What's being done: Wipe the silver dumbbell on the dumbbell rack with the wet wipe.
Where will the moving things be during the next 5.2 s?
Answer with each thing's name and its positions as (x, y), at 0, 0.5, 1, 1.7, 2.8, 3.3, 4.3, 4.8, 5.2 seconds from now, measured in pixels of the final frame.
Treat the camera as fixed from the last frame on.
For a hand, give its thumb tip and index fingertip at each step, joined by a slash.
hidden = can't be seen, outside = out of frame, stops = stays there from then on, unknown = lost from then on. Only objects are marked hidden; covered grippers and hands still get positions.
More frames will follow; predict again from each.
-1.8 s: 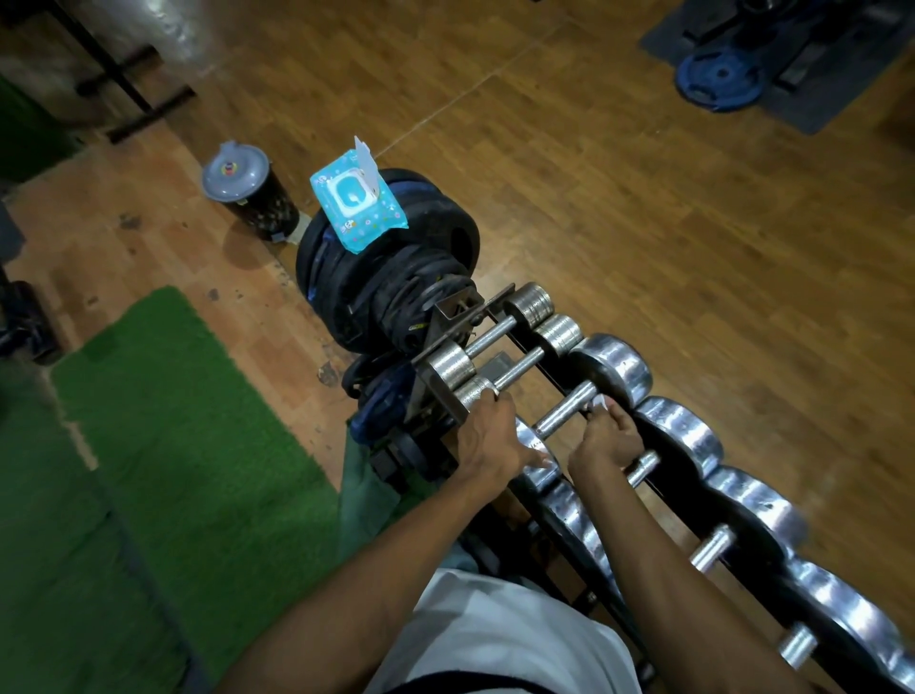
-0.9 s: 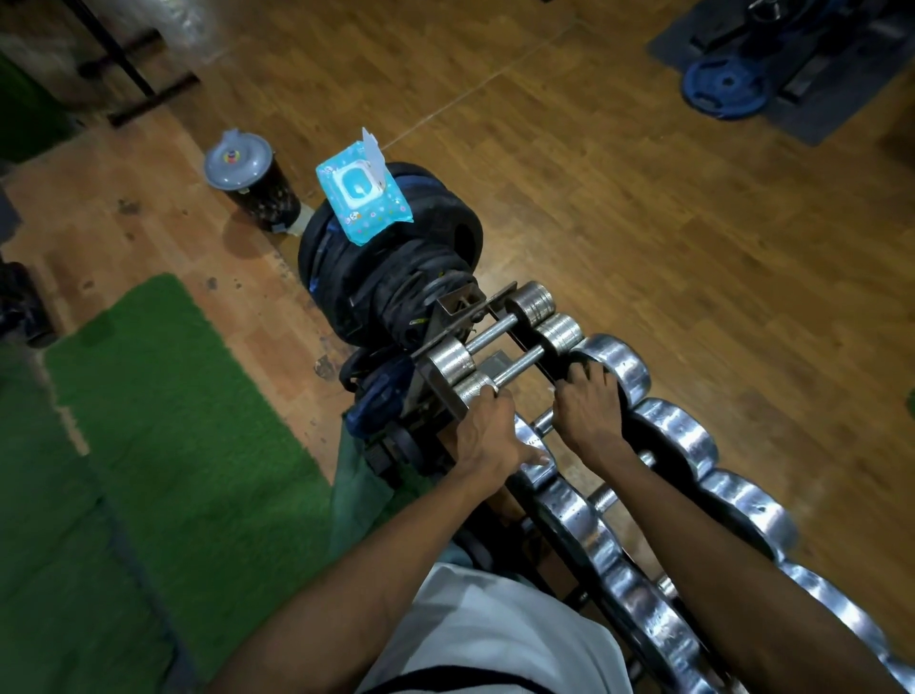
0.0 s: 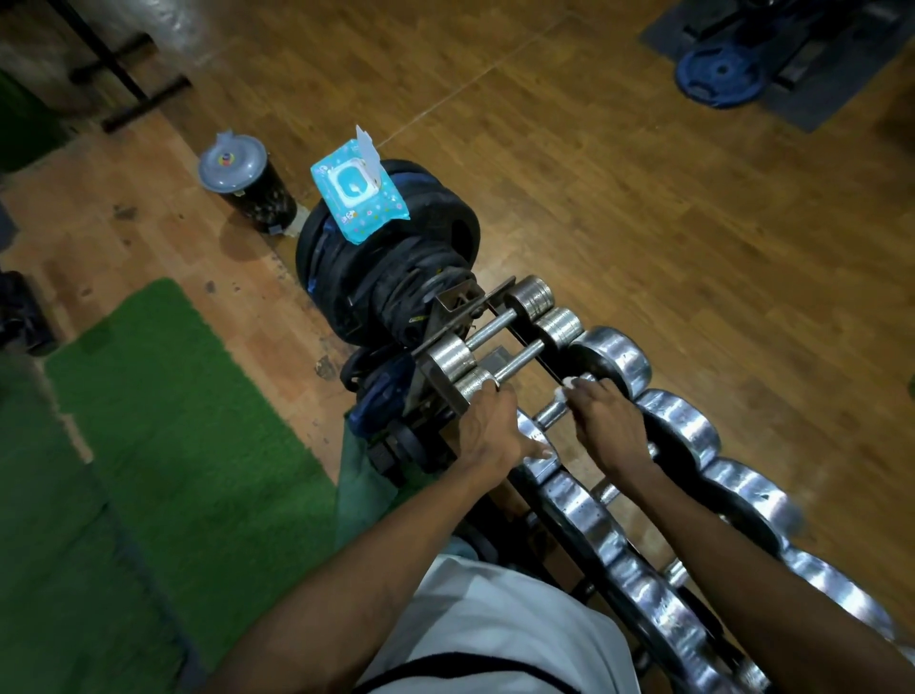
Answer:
white wet wipe: (566, 388) (568, 407) (554, 419) (568, 435) (636, 527) (627, 529) (625, 474) (591, 487) (582, 482)
left hand: (554, 451)/(511, 404) (554, 451)/(514, 397) (554, 453)/(513, 412) (556, 452)/(522, 413) (615, 504)/(600, 510) (611, 501)/(597, 513) (582, 487)/(592, 488) (568, 486)/(570, 496) (571, 484)/(568, 492)
right hand: (579, 410)/(568, 392) (561, 402)/(572, 416) (562, 437)/(560, 425) (575, 448)/(571, 429) (659, 544)/(655, 531) (630, 535)/(631, 527) (631, 488)/(628, 477) (607, 499)/(595, 492) (593, 488)/(589, 485)

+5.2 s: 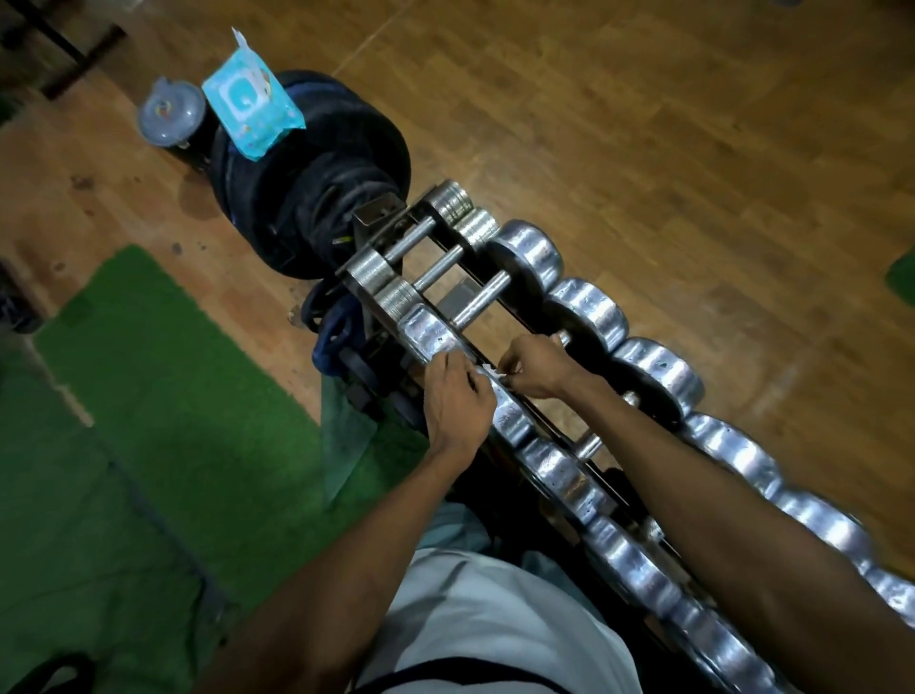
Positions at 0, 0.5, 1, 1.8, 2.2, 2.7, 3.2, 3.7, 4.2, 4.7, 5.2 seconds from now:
white wet wipe: (495, 373) (528, 391) (528, 387) (507, 378) (547, 336) (551, 341) (565, 350) (552, 366) (534, 386) (555, 321) (519, 358)
left hand: (472, 371)/(471, 379) (473, 372)/(472, 373) (472, 373)/(470, 373) (474, 373)/(474, 374) (474, 372)/(472, 373) (475, 374)/(470, 371) (475, 372)/(469, 370) stops
right hand: (504, 378)/(503, 376) (518, 407)/(531, 411) (520, 399)/(538, 421) (522, 396)/(508, 386) (577, 373)/(560, 325) (562, 376)/(561, 332) (540, 365)/(547, 367) (557, 361)/(539, 349) (540, 384)/(545, 401) (555, 349)/(557, 347) (523, 389)/(504, 373)

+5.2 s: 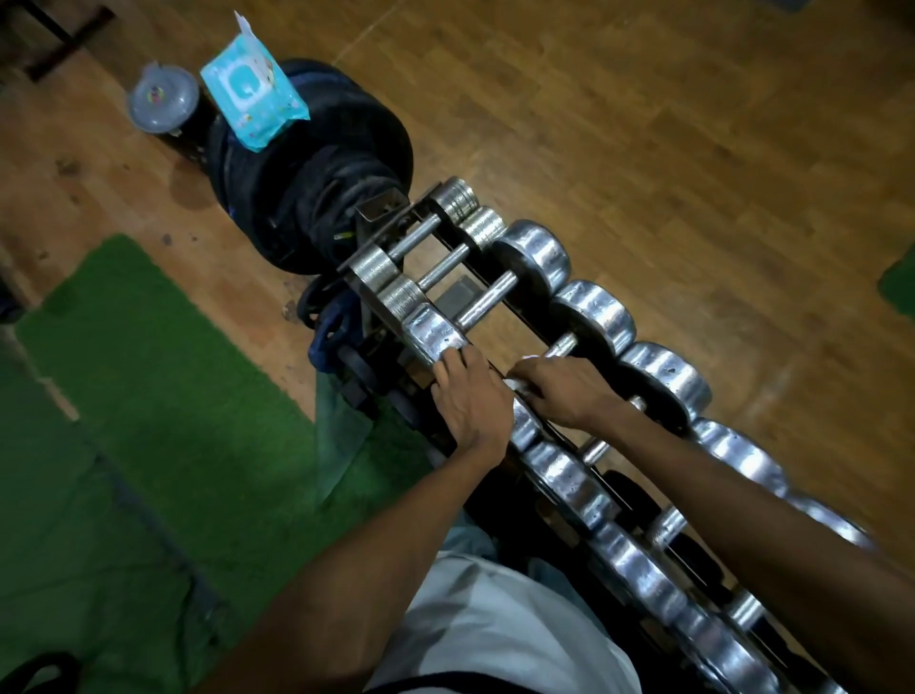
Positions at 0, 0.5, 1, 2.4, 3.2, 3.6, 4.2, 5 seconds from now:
white wet wipe: (526, 361) (562, 339) (575, 343) (552, 408) (578, 422) (565, 446) (561, 439) (581, 451)
left hand: (487, 374)/(478, 366) (485, 374)/(475, 364) (484, 370)/(478, 366) (518, 435)/(502, 398) (574, 475)/(522, 419) (577, 489)/(530, 436) (580, 485)/(527, 429) (577, 485)/(523, 424)
right hand: (531, 392)/(510, 375) (584, 384)/(574, 335) (534, 368)/(566, 351) (561, 415)/(556, 405) (590, 432)/(589, 418) (571, 455)/(576, 461) (562, 442)/(587, 452) (601, 494)/(603, 503)

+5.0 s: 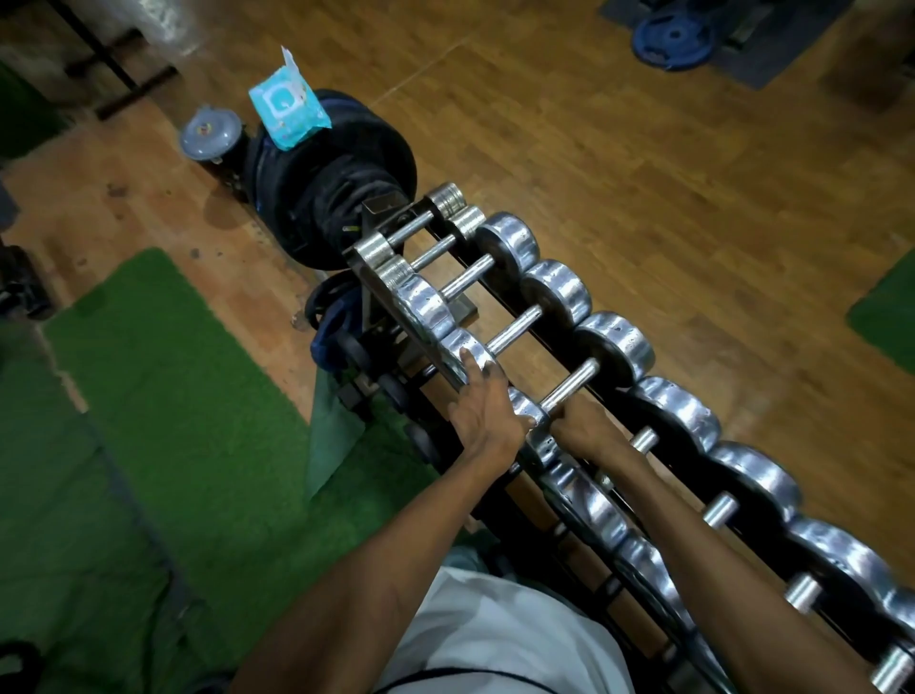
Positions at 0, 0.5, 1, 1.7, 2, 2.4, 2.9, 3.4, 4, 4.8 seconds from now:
white wet wipe: (537, 394) (548, 398) (574, 367) (602, 365) (584, 350) (581, 354) (577, 359) (585, 366) (605, 372) (564, 411)
left hand: (531, 418)/(487, 366) (530, 416)/(489, 368) (530, 416)/(486, 364) (529, 418)/(489, 368) (530, 417)/(487, 366) (529, 418)/(486, 363) (531, 415)/(486, 363) (531, 417)/(488, 368) (532, 416)/(485, 361) (535, 429)/(518, 409)
right hand: (553, 430)/(553, 435) (564, 436)/(560, 432) (589, 391)/(595, 380) (554, 383)/(592, 364) (543, 375)/(578, 358) (531, 370)/(534, 403) (565, 394)/(578, 367) (570, 380)/(585, 365) (577, 335)/(588, 363) (566, 426)/(570, 414)

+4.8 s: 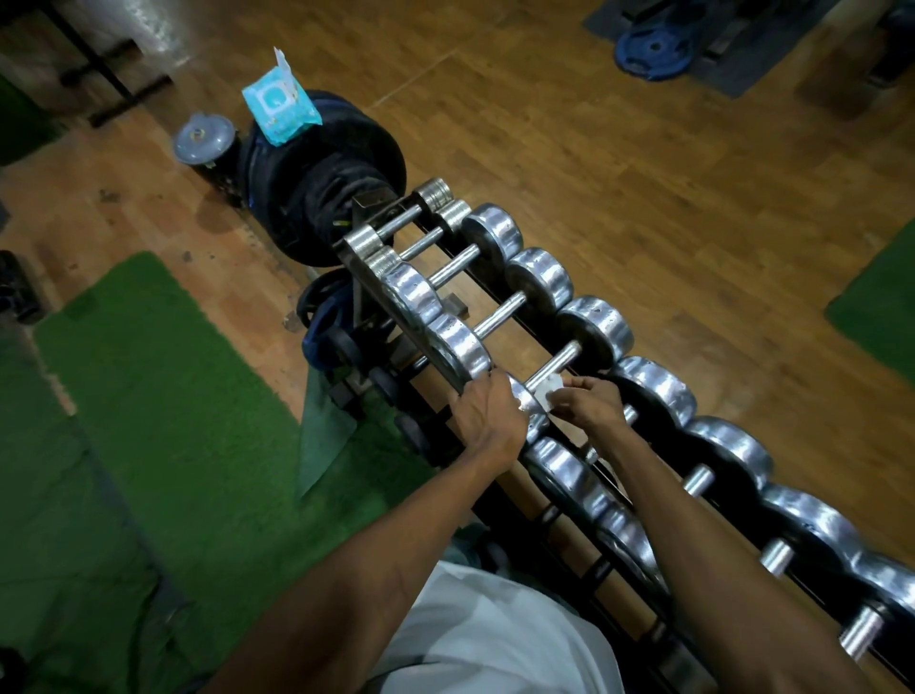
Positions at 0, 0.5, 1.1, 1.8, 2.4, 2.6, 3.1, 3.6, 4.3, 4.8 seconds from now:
white wet wipe: (548, 389) (575, 447) (583, 452) (593, 460) (632, 436) (643, 428) (640, 420) (605, 406) (587, 433) (635, 420)
left hand: (519, 403)/(502, 385) (594, 483)/(505, 383) (572, 477)/(505, 380) (585, 478)/(505, 380) (599, 485)/(505, 379) (597, 485)/(504, 380) (591, 482)/(505, 379) (597, 486)/(504, 381) (592, 482)/(504, 381) (575, 476)/(506, 380)
right hand: (549, 403)/(553, 392) (602, 465)/(581, 446) (550, 419)/(545, 420) (609, 404)/(584, 415) (662, 400)/(635, 420) (662, 402)/(651, 414) (608, 427)/(625, 415) (577, 412)/(603, 426) (590, 453)/(583, 440) (583, 416)/(620, 414)

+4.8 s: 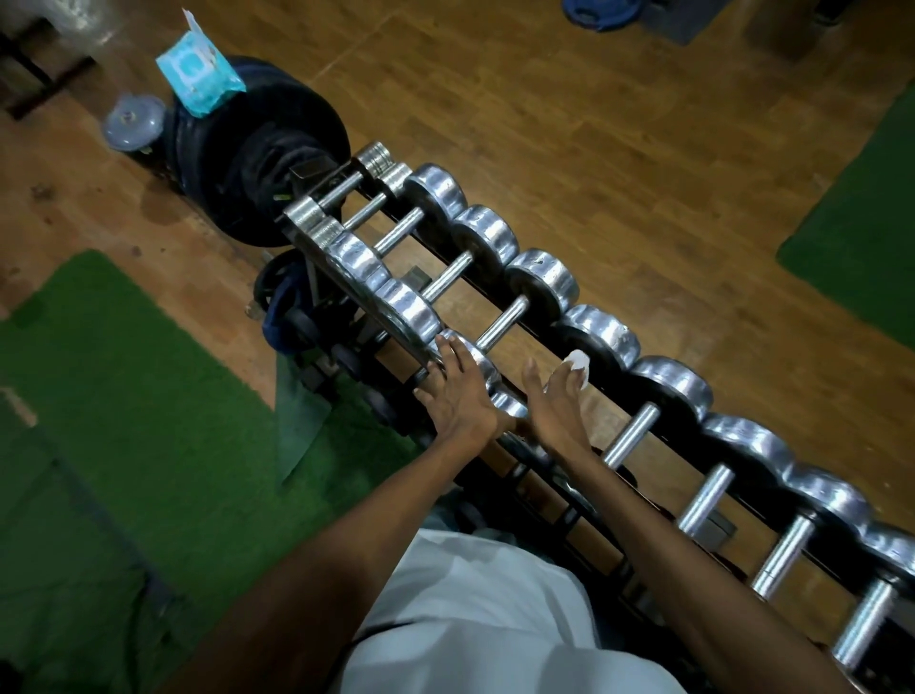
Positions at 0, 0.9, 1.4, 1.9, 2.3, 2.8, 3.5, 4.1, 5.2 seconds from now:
white wet wipe: (578, 365) (542, 401) (555, 404) (630, 440) (611, 445) (603, 463) (624, 481) (633, 481) (678, 426)
left hand: (524, 423)/(452, 338) (545, 433)/(452, 346) (545, 432)/(466, 353) (577, 460)/(563, 436) (613, 493)/(565, 440) (581, 493)/(544, 438) (592, 490)/(541, 434) (605, 491)/(542, 434) (604, 493)/(541, 436)
right hand: (526, 365)/(566, 362) (556, 373)/(550, 403) (558, 415)/(568, 413) (633, 449)/(659, 433) (631, 463)/(623, 432) (609, 475)/(598, 452) (638, 461)/(656, 519) (641, 407)/(649, 437) (643, 416)/(653, 409)

